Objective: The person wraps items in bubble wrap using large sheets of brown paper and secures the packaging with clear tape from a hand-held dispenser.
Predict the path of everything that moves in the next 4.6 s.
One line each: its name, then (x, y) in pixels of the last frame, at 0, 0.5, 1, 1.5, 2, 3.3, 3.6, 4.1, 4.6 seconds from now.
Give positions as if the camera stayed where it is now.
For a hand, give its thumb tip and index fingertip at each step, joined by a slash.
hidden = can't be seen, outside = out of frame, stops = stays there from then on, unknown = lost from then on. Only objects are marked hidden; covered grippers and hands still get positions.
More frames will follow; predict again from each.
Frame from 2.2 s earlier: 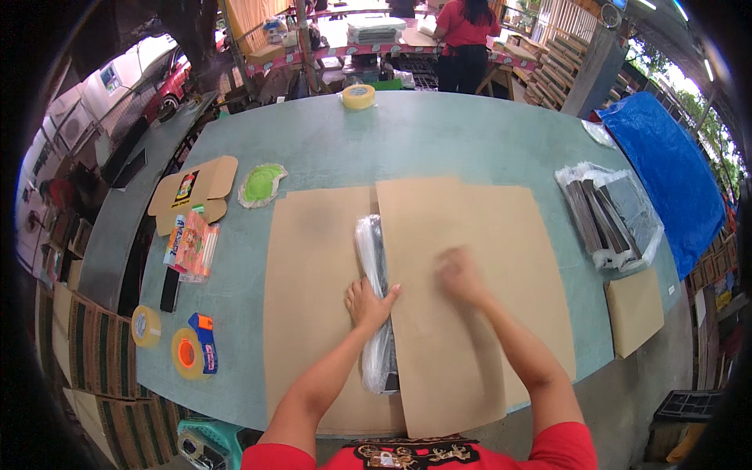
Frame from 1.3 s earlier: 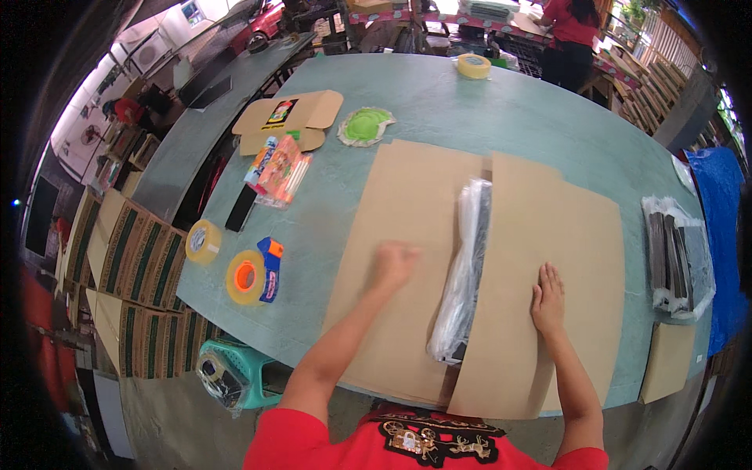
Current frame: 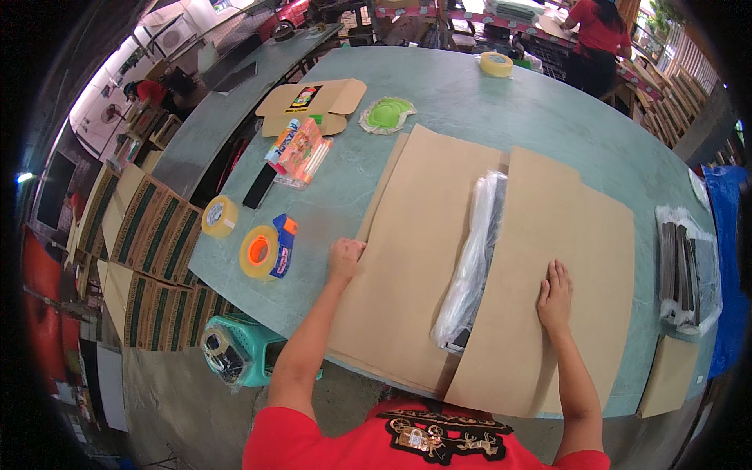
brown paper wrapping sheet: (470, 276) (512, 273) (508, 277) (522, 277) (525, 266) (515, 258) (511, 259) (514, 258) (512, 278)
blue and orange tape dispenser: (268, 249) (268, 249) (268, 249) (300, 237) (583, 230) (588, 266) (584, 266) (580, 267) (564, 354)
left hand: (360, 241)/(359, 245) (548, 292)/(535, 295) (496, 268)/(491, 262) (311, 228)/(301, 208) (574, 248)/(570, 228) (589, 269)/(581, 251) (582, 255)/(572, 245) (579, 253)/(572, 245) (563, 359)/(545, 330)
right hand: (545, 283)/(552, 265) (541, 286)/(543, 269) (554, 286)/(547, 274) (549, 288)/(546, 275) (547, 290)/(548, 281) (566, 163)/(566, 160) (554, 175)/(554, 171) (549, 190)/(548, 173) (523, 217)/(528, 190)

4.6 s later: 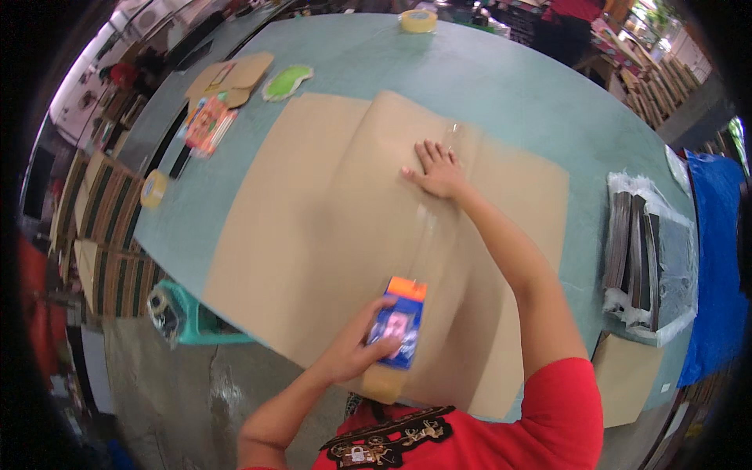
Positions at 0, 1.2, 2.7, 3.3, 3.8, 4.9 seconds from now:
brown paper wrapping sheet: (394, 241) (383, 253) (376, 254) (382, 246) (389, 238) (383, 247)
blue and orange tape dispenser: (394, 336) (208, 274) (225, 274) stops
left hand: (397, 342)/(389, 303) (231, 284)/(216, 258) (367, 258)/(370, 230) (301, 346)/(305, 320) (324, 300)/(331, 308) (333, 333)/(356, 311)
right hand: (401, 173)/(419, 145) (357, 293)/(369, 246) (279, 339)/(304, 318) (337, 332)/(355, 319) (449, 360)/(433, 354) (386, 352)/(392, 321)

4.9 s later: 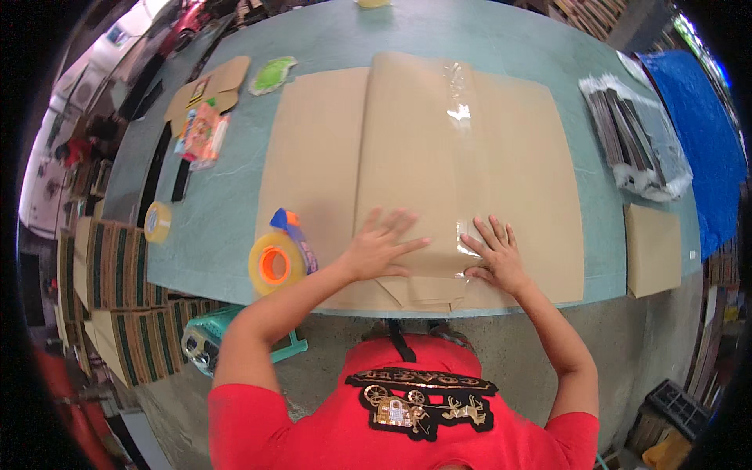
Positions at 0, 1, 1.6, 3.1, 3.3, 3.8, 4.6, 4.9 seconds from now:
blue and orange tape dispenser: (282, 255) (282, 255) (282, 255) (301, 222) (307, 225) (420, 230) (379, 230) (378, 229)
left hand: (409, 275)/(426, 242) (376, 301)/(390, 286) (400, 281)/(403, 273) (305, 204)/(290, 176) (323, 229)/(317, 199) (405, 228)/(426, 218) (400, 232)/(403, 216) (399, 234)/(403, 217)
right hand: (463, 272)/(459, 239) (434, 271)/(418, 241) (430, 265)/(422, 235) (423, 209)/(409, 205) (433, 209)/(418, 203) (464, 214)/(442, 205) (451, 220)/(456, 222) (474, 229)/(523, 225)

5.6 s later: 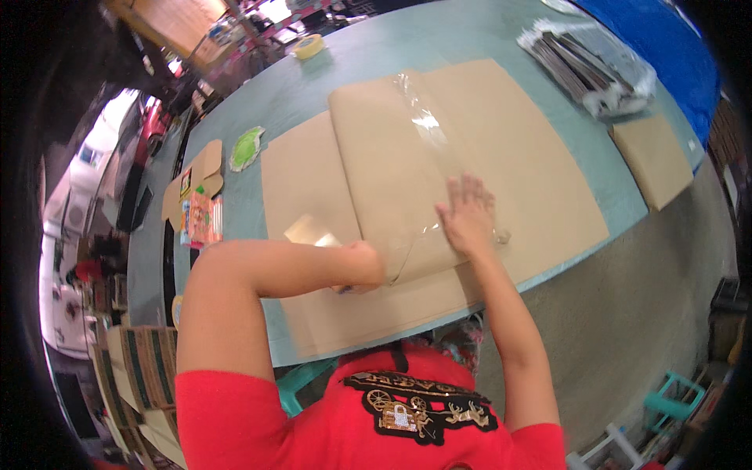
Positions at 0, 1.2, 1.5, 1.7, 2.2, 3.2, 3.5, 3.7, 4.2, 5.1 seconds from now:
brown paper wrapping sheet: (411, 176) (486, 184) (447, 180) (455, 180) (434, 184) (432, 186) (435, 182) (440, 181) (439, 183) (433, 184)
blue and orange tape dispenser: (323, 253) (282, 282) stops
left hand: (345, 286)/(343, 275) (434, 192)/(413, 191) (448, 299)/(438, 290) (467, 318)/(459, 305) unknown
right hand: (447, 202)/(463, 179) (525, 165)/(530, 160) (478, 252)/(475, 229) (495, 317)/(487, 298) (466, 283)/(464, 269) (465, 291)/(461, 276) (464, 289)/(460, 275) (463, 284)/(460, 270) (444, 158)/(448, 136) (448, 302)/(449, 272)

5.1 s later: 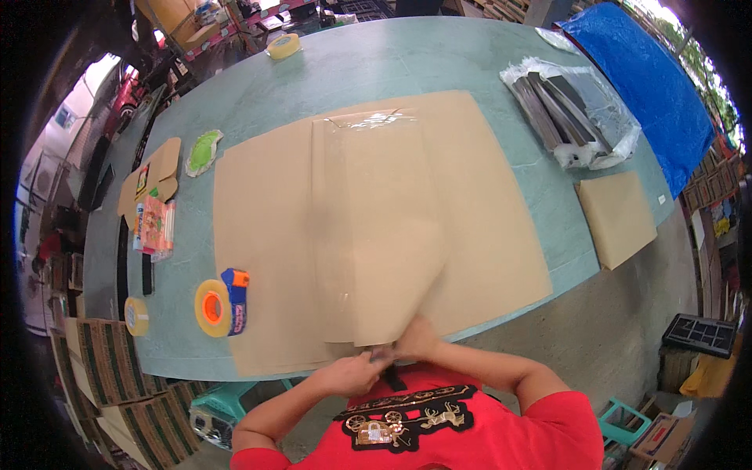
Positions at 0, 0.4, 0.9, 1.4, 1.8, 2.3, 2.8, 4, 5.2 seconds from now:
brown paper wrapping sheet: (376, 223) (375, 226) (378, 219) (374, 215) (378, 220) (381, 214) (375, 207) (377, 200) (370, 213)
left hand: (375, 353)/(383, 341) (368, 229)/(360, 203) (365, 320)/(353, 286) (339, 265)/(348, 271) (372, 317)/(378, 312) (385, 170)/(382, 150) (361, 290)/(375, 261) (361, 286)/(358, 278) (302, 265)/(290, 252)
right hand: (377, 340)/(381, 310) (351, 327)/(355, 311) (379, 332)/(380, 317) (436, 243)/(428, 248) (411, 330)/(405, 328) (386, 175)/(392, 155) (423, 283)/(407, 235) (439, 274)/(421, 245) (408, 234)/(387, 235)

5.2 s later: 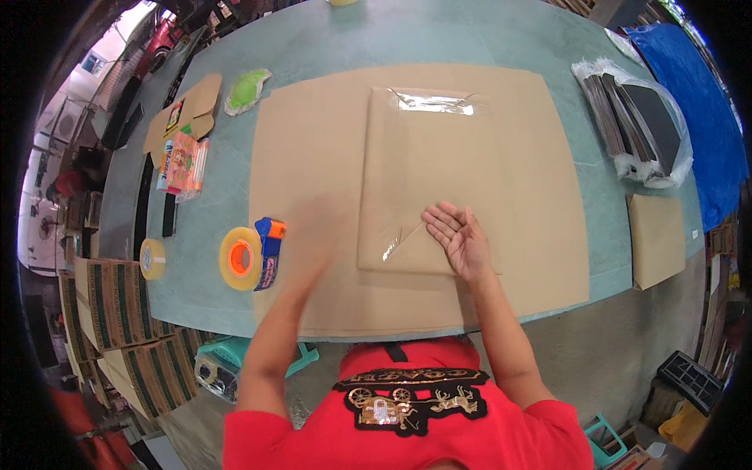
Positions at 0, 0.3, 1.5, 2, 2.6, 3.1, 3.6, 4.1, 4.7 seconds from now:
brown paper wrapping sheet: (429, 179) (433, 181) (440, 185) (432, 184) (433, 178) (439, 190) (560, 220) (617, 284) (665, 242)
blue and orange tape dispenser: (251, 255) (250, 248) (392, 230) (309, 225) (279, 198) stops
left hand: (346, 225)/(334, 208) (271, 254)/(262, 229) (423, 239)/(426, 218) (341, 239)/(352, 217) (318, 201)/(322, 174) (361, 152)/(374, 156) (511, 218)/(516, 201) (599, 239)/(593, 210) (653, 227)/(657, 207)
right hand: (467, 208)/(443, 206) (457, 214)/(437, 209) (497, 233)/(544, 223) (409, 277)/(448, 224) (497, 212)/(503, 216) (496, 228)/(488, 245) (588, 188)/(580, 193) (641, 320)/(638, 305) (664, 277)/(659, 277)

